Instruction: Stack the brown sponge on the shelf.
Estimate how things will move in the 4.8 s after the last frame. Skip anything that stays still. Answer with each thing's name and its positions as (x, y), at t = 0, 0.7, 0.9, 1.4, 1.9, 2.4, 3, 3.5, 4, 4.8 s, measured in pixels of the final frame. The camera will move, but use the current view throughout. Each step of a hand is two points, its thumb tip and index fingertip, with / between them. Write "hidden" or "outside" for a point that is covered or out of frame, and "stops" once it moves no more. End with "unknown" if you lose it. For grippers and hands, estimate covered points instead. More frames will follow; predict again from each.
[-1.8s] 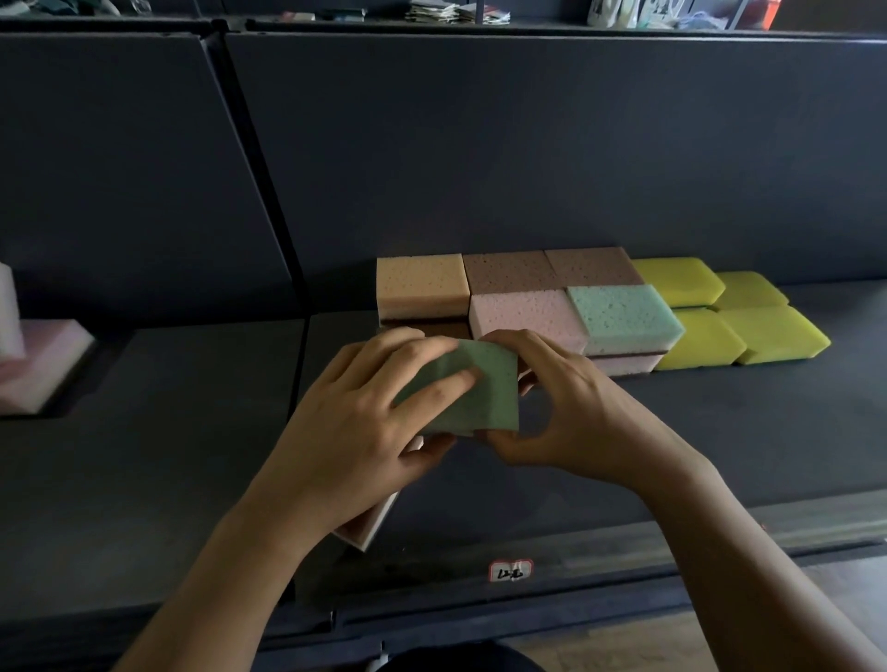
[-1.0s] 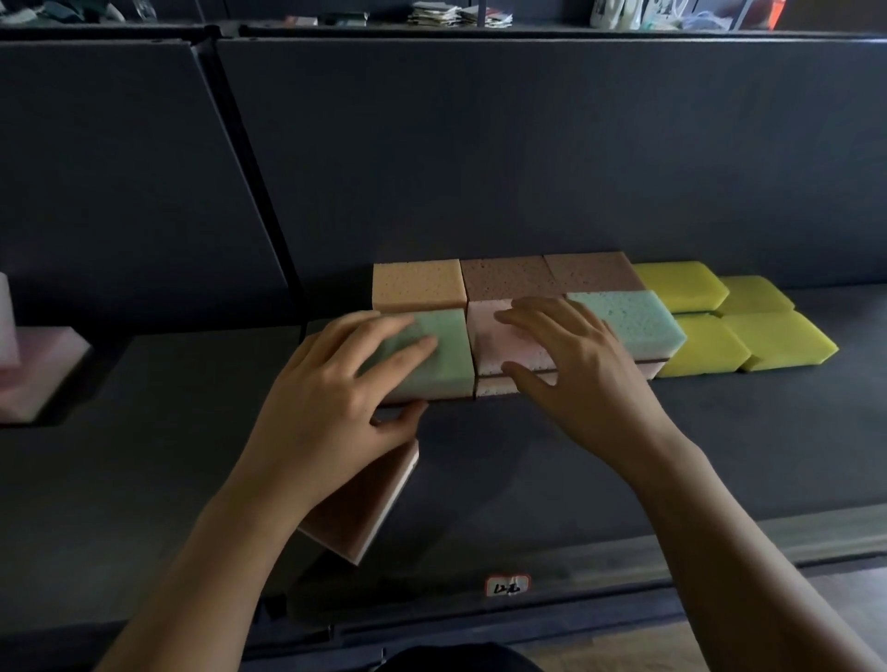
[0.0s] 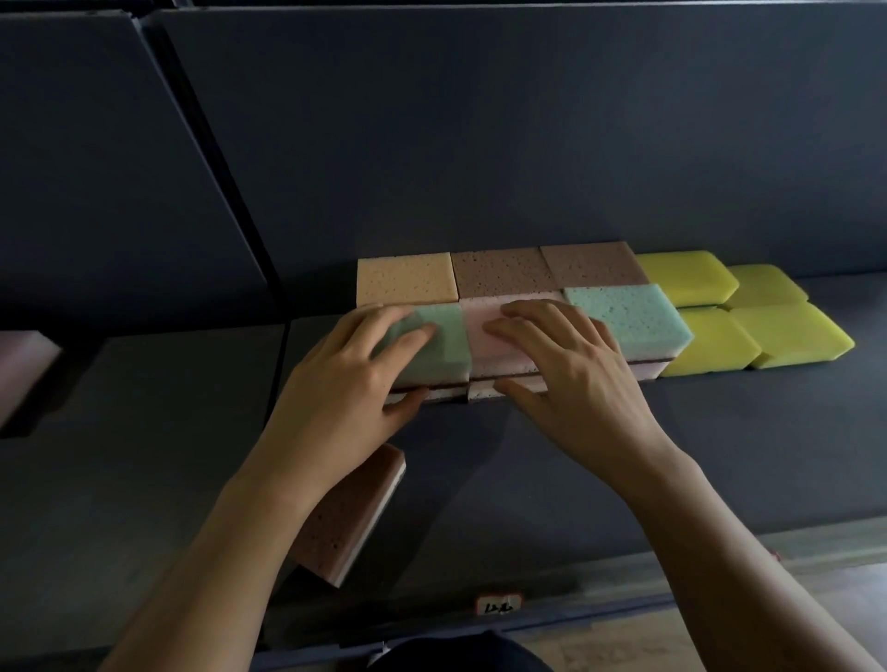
mint green sponge: (413, 346) (413, 340) (412, 340) (390, 340) (390, 340) (409, 338) (410, 341) (407, 340) (411, 339) (407, 347)
left hand: (418, 395)/(424, 326) (419, 391)/(422, 325) (420, 391)/(423, 326) (388, 493)/(356, 399) (399, 461)/(367, 377) (413, 401)/(414, 319) (411, 387)/(429, 330) (406, 388)/(437, 328) (416, 388)/(443, 335) (377, 531)/(327, 440)
right hand: (503, 381)/(498, 325) (504, 380)/(497, 325) (504, 383)/(497, 326) (465, 460)/(454, 402) (465, 426)/(454, 371) (500, 382)/(490, 319) (505, 367)/(490, 323) (505, 384)/(488, 323) (505, 379)/(490, 324) (433, 481)/(412, 429)

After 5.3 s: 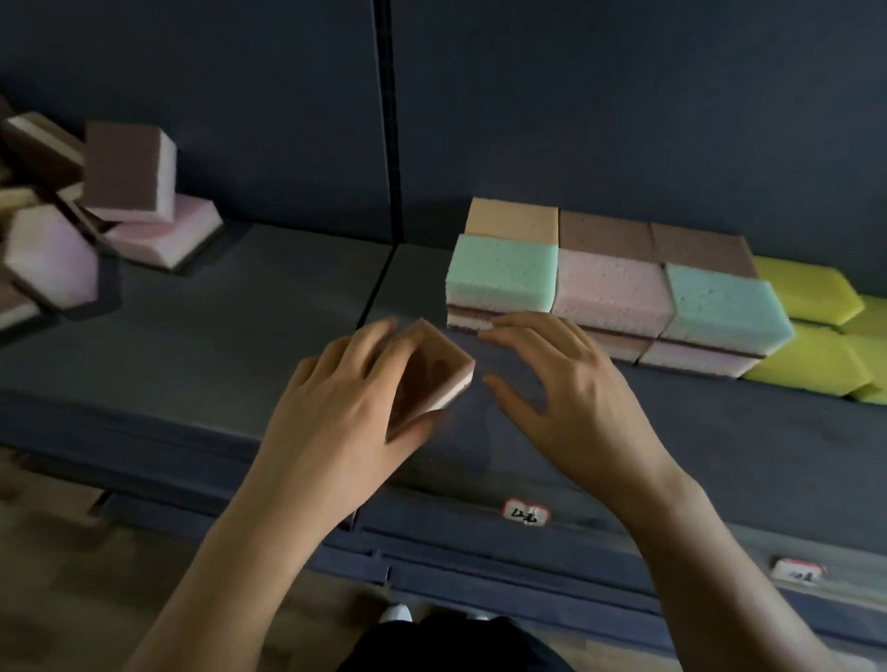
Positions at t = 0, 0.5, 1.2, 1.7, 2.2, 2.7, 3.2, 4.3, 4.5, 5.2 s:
brown sponge: (427, 377) (427, 377) (427, 377) (500, 391) (557, 388) (546, 381) (547, 382) (592, 384) (647, 386) (741, 397)
left hand: (435, 425)/(412, 342) (519, 339)/(517, 274) (439, 401)/(419, 320) (491, 451)/(508, 367) (516, 439)/(546, 359) (493, 421)/(532, 351) (520, 433)/(525, 360) (558, 430)/(568, 361) (601, 429)/(610, 361) (664, 381)/(679, 319)
right hand: (493, 379)/(490, 332) (570, 323)/(576, 275) (499, 374)/(495, 330) (517, 439)/(511, 341) (567, 443)/(567, 358) (557, 433)/(562, 350) (560, 439)/(571, 364) (582, 433)/(583, 364) (629, 431)/(626, 367) (727, 442)/(718, 383)

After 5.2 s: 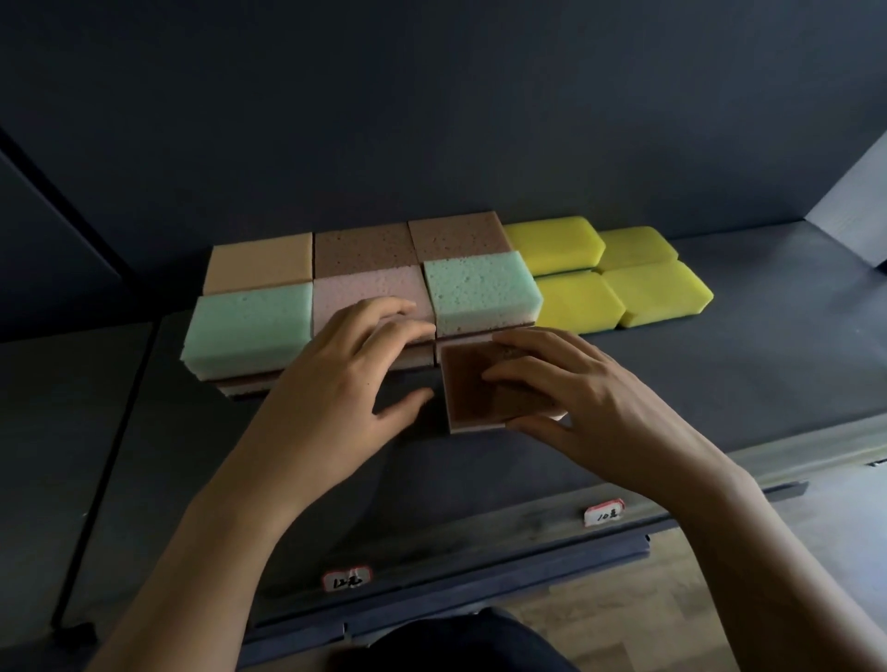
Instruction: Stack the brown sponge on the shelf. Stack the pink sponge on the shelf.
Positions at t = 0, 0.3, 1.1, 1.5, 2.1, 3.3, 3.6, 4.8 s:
brown sponge: (496, 385) (496, 389) (490, 376) (492, 375) (501, 367) stops
left hand: (425, 396)/(425, 326) (408, 363)/(432, 299) (401, 367)/(438, 302) (404, 370)/(443, 301) (252, 487)/(260, 432) outside outside outside
right hand: (511, 424)/(489, 370) (510, 424)/(486, 372) (505, 408)/(478, 368) (502, 412)/(477, 365) (334, 461)/(315, 426) outside outside outside

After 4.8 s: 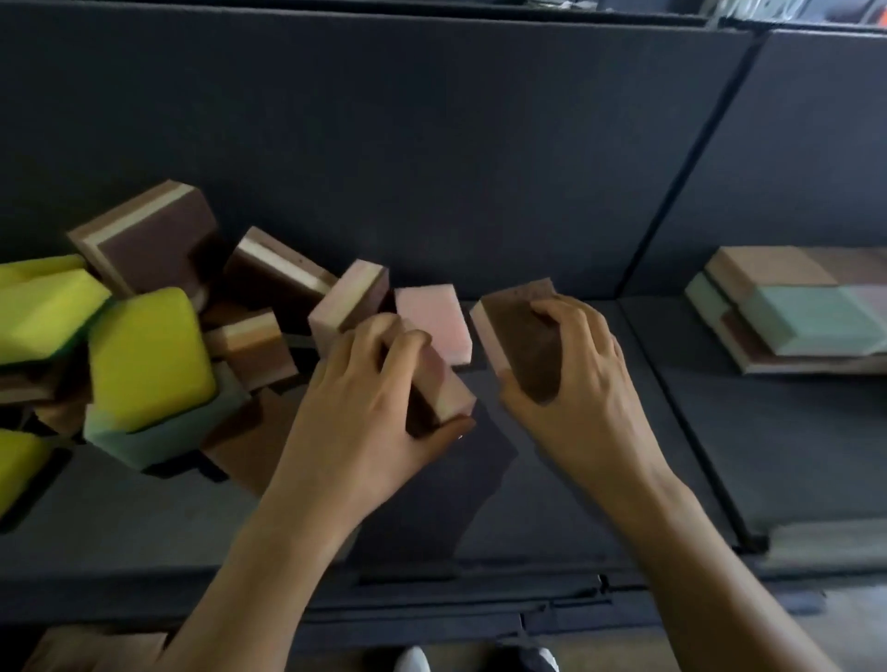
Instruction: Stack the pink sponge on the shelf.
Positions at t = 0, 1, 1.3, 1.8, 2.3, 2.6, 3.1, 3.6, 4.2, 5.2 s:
pink sponge with brown scouring pad: (524, 339) outside outside outside outside outside outside outside outside outside
pink sponge with brown scouring pad: (430, 377) (853, 413) (814, 412) stops
left hand: (467, 428)/(425, 342) outside outside/(844, 372) outside outside outside outside outside outside outside
right hand: (504, 377)/(535, 307) outside outside outside outside outside outside outside outside outside

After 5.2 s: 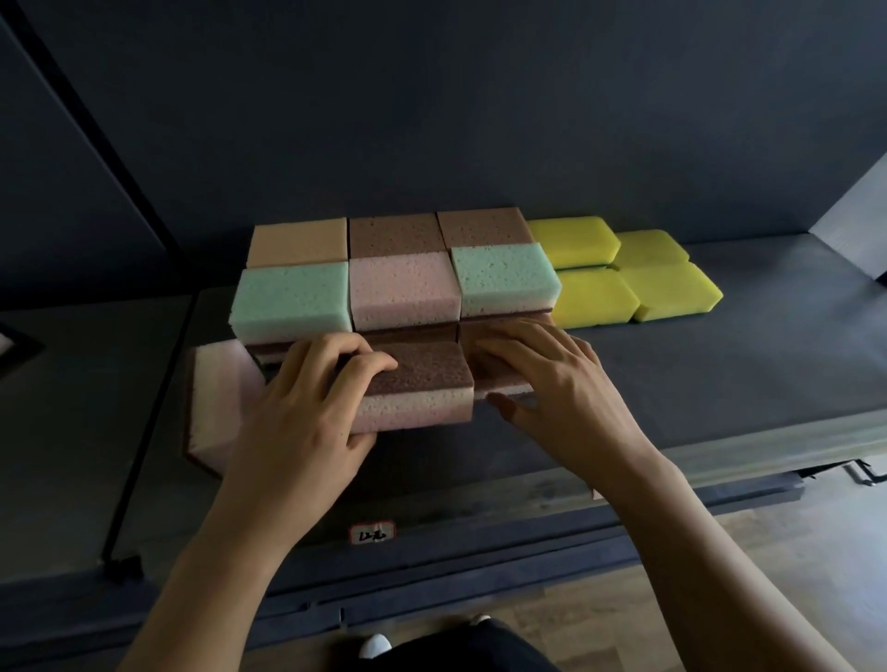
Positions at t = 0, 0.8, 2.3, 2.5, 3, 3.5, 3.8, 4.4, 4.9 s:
pink sponge with brown scouring pad: (412, 384) (403, 381) (415, 372) (415, 375) (412, 374) (423, 360) (421, 359) (364, 378) (364, 378)
pink sponge with brown scouring pad: (222, 403) (222, 403) (222, 403) (222, 403) (222, 403) (222, 403) (222, 403) (222, 403) (237, 433)
left hand: (364, 436)/(379, 372) (379, 430)/(370, 349) (409, 428)/(406, 350) (413, 429)/(409, 357) (415, 421)/(416, 377) (420, 405)/(440, 363) (424, 408)/(440, 364) (275, 430)/(208, 357) (224, 484)/(204, 394)
right hand: (485, 405)/(479, 335) (439, 408)/(435, 342) (502, 391)/(488, 345) (502, 391)/(486, 348) (503, 392)/(487, 349) (506, 391)/(486, 353) (504, 387)/(486, 353) (348, 401)/(333, 362) (291, 438)/(259, 338)

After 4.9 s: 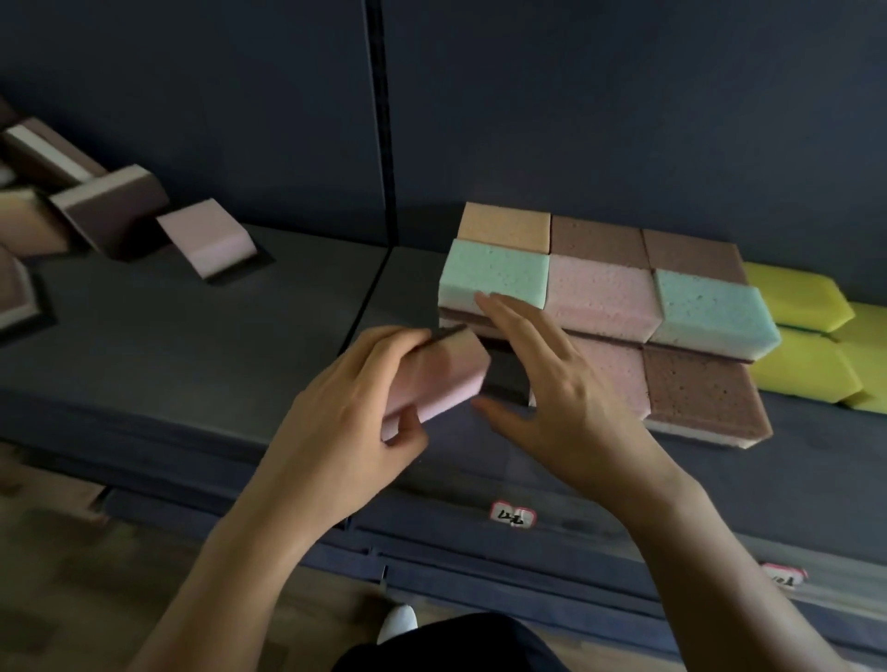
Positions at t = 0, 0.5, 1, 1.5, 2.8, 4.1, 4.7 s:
pink sponge with brown scouring pad: (432, 381) (498, 394) (517, 402) (516, 405) (456, 369) (483, 357) (481, 355)
left hand: (416, 421)/(427, 339) (481, 429)/(484, 360) (492, 461)/(505, 335) (491, 468)/(498, 336) (461, 418)/(462, 341) (481, 400)/(488, 353) (495, 406)/(502, 351)
right hand: (477, 401)/(481, 304) (528, 432)/(540, 358) (550, 417)/(565, 359) (531, 463)/(556, 362) (568, 405)/(554, 369) (570, 399)/(553, 372) (568, 396)/(549, 367)

